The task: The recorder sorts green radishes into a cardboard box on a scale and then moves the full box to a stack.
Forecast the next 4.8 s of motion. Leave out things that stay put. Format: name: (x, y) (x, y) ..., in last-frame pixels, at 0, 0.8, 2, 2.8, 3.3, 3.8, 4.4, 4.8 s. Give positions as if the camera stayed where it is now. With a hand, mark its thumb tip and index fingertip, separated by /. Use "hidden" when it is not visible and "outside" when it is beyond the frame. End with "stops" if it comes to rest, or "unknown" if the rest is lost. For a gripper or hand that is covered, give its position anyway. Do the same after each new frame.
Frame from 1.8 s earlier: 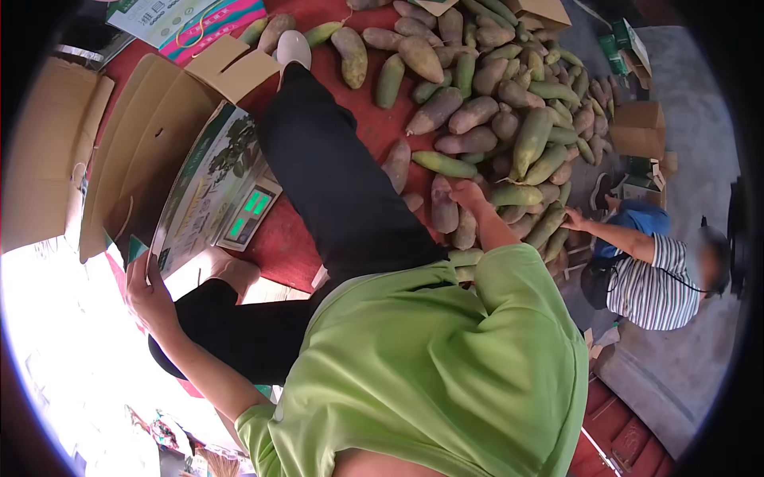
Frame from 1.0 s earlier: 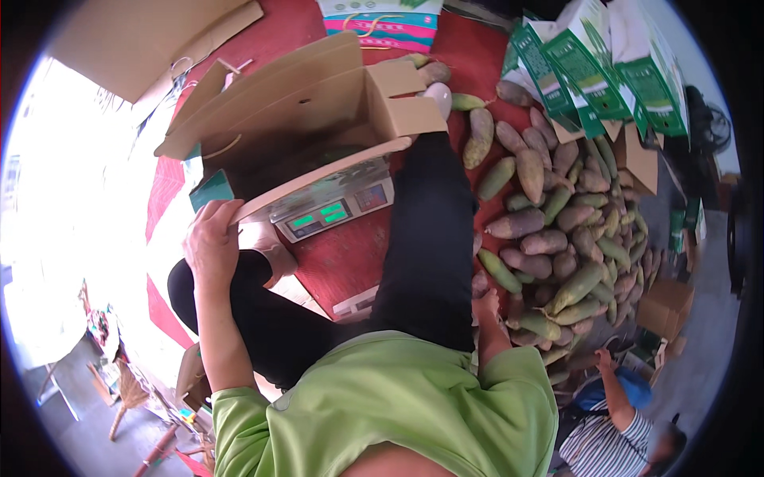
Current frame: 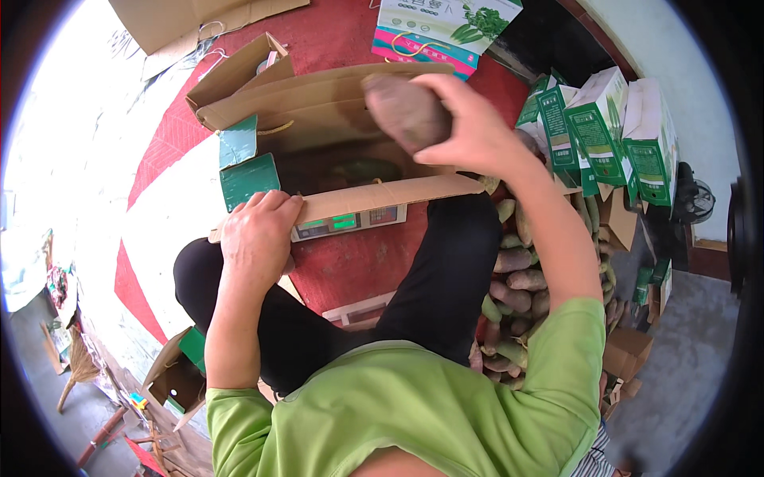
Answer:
open green-printed cardboard box: (340, 149) (363, 149) (353, 145) (342, 149) (336, 150) (338, 151) (360, 148) (362, 150)
plump purple radish: (408, 111) (378, 147) stops
long purple radish: (476, 275) (476, 275) (465, 272) (539, 186) (336, 147) (319, 160) stops
smooth green radish: (491, 310) (491, 310) (491, 310) (491, 310) (491, 310) (491, 310) (491, 310) (475, 292)
left hand: (286, 218)/(296, 201) (272, 200)/(283, 186) (271, 212)/(281, 196) (291, 220)/(298, 203) (291, 223)/(298, 205) (284, 220)/(294, 201) (278, 194)/(280, 181) (275, 200)/(275, 184)
right hand: (424, 153)/(418, 86) (515, 160)/(518, 138) (443, 289)/(434, 277) (531, 210)/(561, 167) (362, 167)/(340, 121) (338, 135)/(324, 100) (494, 268)/(496, 260) (468, 299)/(480, 279)

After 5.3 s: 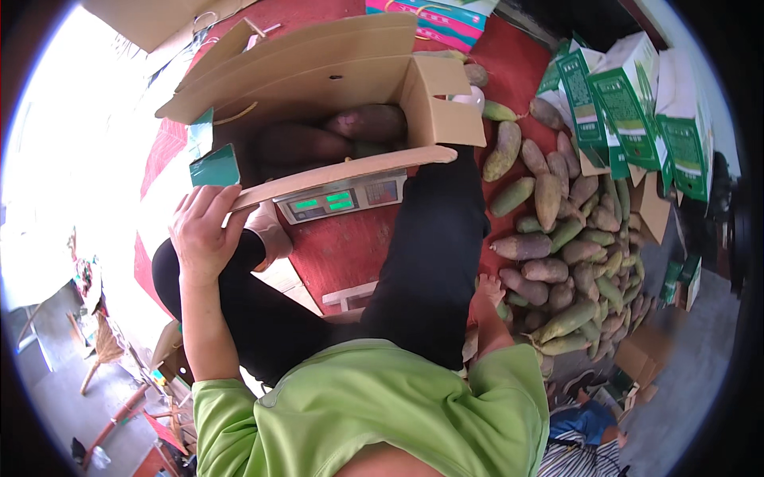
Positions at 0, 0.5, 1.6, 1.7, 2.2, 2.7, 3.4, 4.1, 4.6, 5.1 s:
open green-printed cardboard box: (322, 125) (306, 130) (291, 134) (309, 130) (316, 126) (317, 124) (318, 118) (308, 129) (285, 133) (284, 137)
smooth green radish: (501, 310) (501, 246) hidden hidden hidden hidden hidden hidden (322, 161) hidden
large green radish with root: (566, 321) (566, 321) (566, 321) (566, 321) (566, 321) (566, 321) (564, 316) (586, 311) (504, 91) (285, 159)
left hand: (244, 204)/(234, 188) (258, 212)/(245, 194) (247, 200)/(244, 185) (234, 197)/(234, 182) (204, 179)/(205, 165) (194, 170)/(198, 152) (199, 184)/(203, 168) (230, 202)/(227, 187) (237, 215)/(239, 199) (237, 215)/(236, 200)
right hand: (478, 291)/(482, 279) (497, 254)/(509, 239) (358, 106)/(347, 63) (435, 114)/(434, 77) (467, 300)/(467, 300) (485, 315)/(486, 313) (551, 332)/(553, 337) (583, 314)/(584, 310) (550, 170)/(553, 110) (301, 132)/(304, 87)

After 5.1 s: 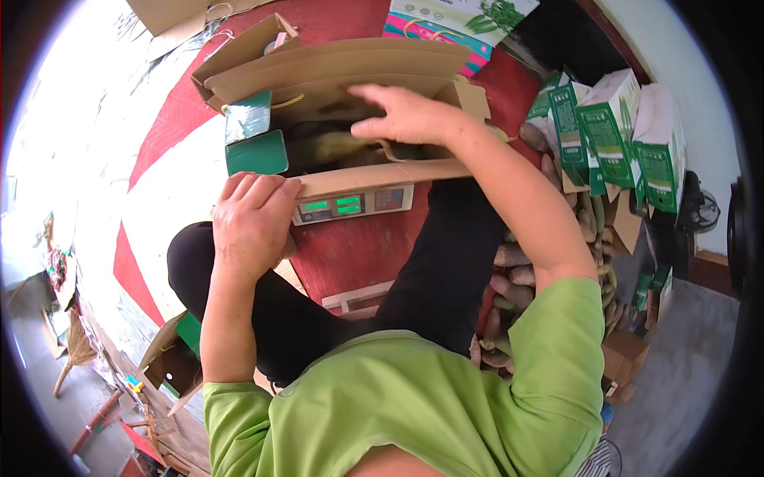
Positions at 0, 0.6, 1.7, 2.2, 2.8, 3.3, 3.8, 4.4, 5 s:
open green-printed cardboard box: (352, 131) (374, 125) (374, 128) (367, 119) (348, 119) (357, 114) (362, 118) (371, 124) (370, 120)
large curved green radish: hidden (559, 320) (555, 317) (552, 284) (501, 99) (379, 103) (372, 130) stops
thick green radish: (513, 348) (513, 348) (513, 348) (513, 348) (513, 348) (513, 348) (513, 348) (521, 352) (504, 335)
left hand: (289, 201)/(294, 184) (270, 173)/(275, 157) (276, 172)/(279, 156) (295, 182)/(290, 169) (306, 185)/(296, 169) (294, 187)/(287, 169) (265, 172)/(266, 160) (260, 161)/(264, 150) (289, 187)/(283, 180)
right hand: (356, 130)/(354, 90) (484, 265)/(484, 257) (534, 315)/(547, 327) (543, 288)/(546, 285) (543, 113)/(506, 89) (402, 120)/(380, 112) (524, 218)/(520, 204) (506, 327)/(512, 319) (505, 348)/(515, 331)

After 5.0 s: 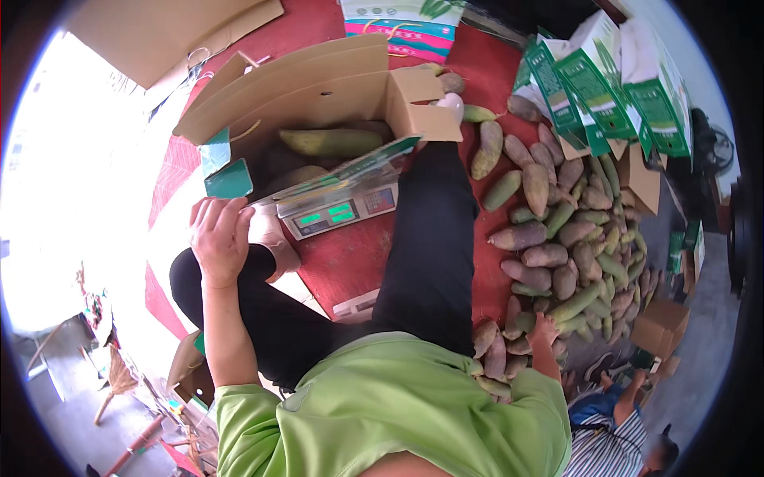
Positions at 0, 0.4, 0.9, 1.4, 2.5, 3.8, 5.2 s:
open green-printed cardboard box: (310, 131) (310, 134) (305, 140) (305, 134) (313, 151) stops
thick green radish: (529, 322) (539, 226) (336, 55) (331, 156) stops
slender green radish: (575, 303) (575, 303) (575, 303) (575, 303) (575, 303) (573, 301) (499, 293)
left hand: (247, 207)/(241, 202) (266, 222)/(248, 203) (269, 226)/(249, 203) (250, 225)/(237, 203) outside outside (315, 430)/(327, 424)
right hand: (531, 336)/(540, 316) (538, 246)/(552, 215) (365, 92)/(342, 22) (371, 88)/(373, 51) (466, 312)/(470, 310) (561, 300)/(547, 306) (476, 288)/(471, 298)

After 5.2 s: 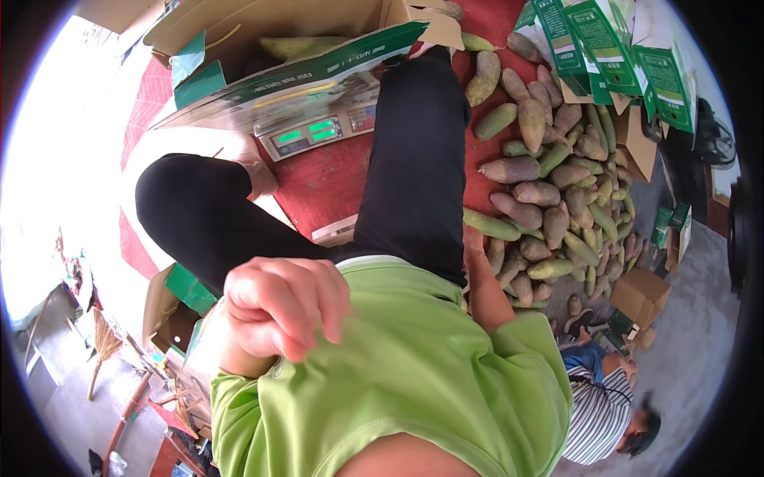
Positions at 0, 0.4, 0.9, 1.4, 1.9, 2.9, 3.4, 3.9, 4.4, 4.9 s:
open green-printed cardboard box: (292, 60) (292, 60) (292, 60) (292, 60) (292, 60) (292, 60) (276, 37) (267, 45) stops
large curved green radish: (304, 48) (304, 48) (304, 48) (304, 48) (304, 48) (304, 48) (304, 48) (294, 51) (285, 49) (237, 8)
thick green radish: (317, 53) (317, 53) (317, 53) (317, 53) (317, 53) (317, 53) (317, 53) (334, 73) (310, 69) (246, 24)
left hand: (291, 371)/(307, 361) (160, 230)/(211, 271) (170, 199)/(205, 237) (191, 181)/(214, 212) (152, 169)/(175, 175) (224, 83)/(226, 70) (249, 103)/(237, 96) (253, 110)/(242, 100) (251, 106)/(235, 102) (247, 94)/(235, 89)
right hand: (464, 219)/(458, 229) (449, 215)/(444, 223) (450, 214)/(444, 220) (448, 215)/(444, 217) (449, 206)/(445, 207) (457, 181)/(456, 177) (318, 25)/(315, 11) (327, 90)/(315, 61) (297, 87)/(287, 63) (263, 13)/outside

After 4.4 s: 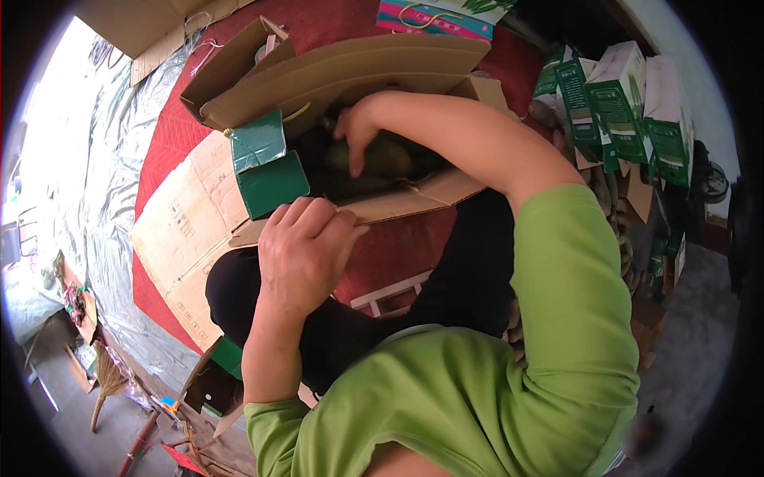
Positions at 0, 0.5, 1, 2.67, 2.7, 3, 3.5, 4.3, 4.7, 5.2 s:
open green-printed cardboard box: (352, 137) (356, 141) (374, 156) (365, 125) (367, 125) (326, 126) (159, 243) (184, 322) (174, 327) (174, 327)
large curved green radish: (346, 129) (338, 100) (627, 86) hidden hidden hidden hidden hidden hidden hidden
thick green radish: (376, 157) (371, 147) (642, 106) hidden hidden hidden hidden (545, 215) stops
left hand: (361, 229)/(346, 224) (356, 215)/(343, 208) (349, 211)/(334, 199) (344, 206)/(345, 206) (345, 205)/(345, 205) (270, 212)/(272, 212) (160, 313)/(161, 317) (163, 338)/(154, 326) (221, 286)/(218, 226) (366, 214)/(380, 168)
right hand: (364, 177)/(342, 139) (368, 117)/(337, 75) (642, 106)/(661, 92) (477, 49)/(476, 37) (477, 47)/(479, 39) (435, 8)/(441, 2) (151, 123)/(149, 114) (175, 273)/(175, 260) (233, 283)/(223, 267) (359, 266)/(343, 241)

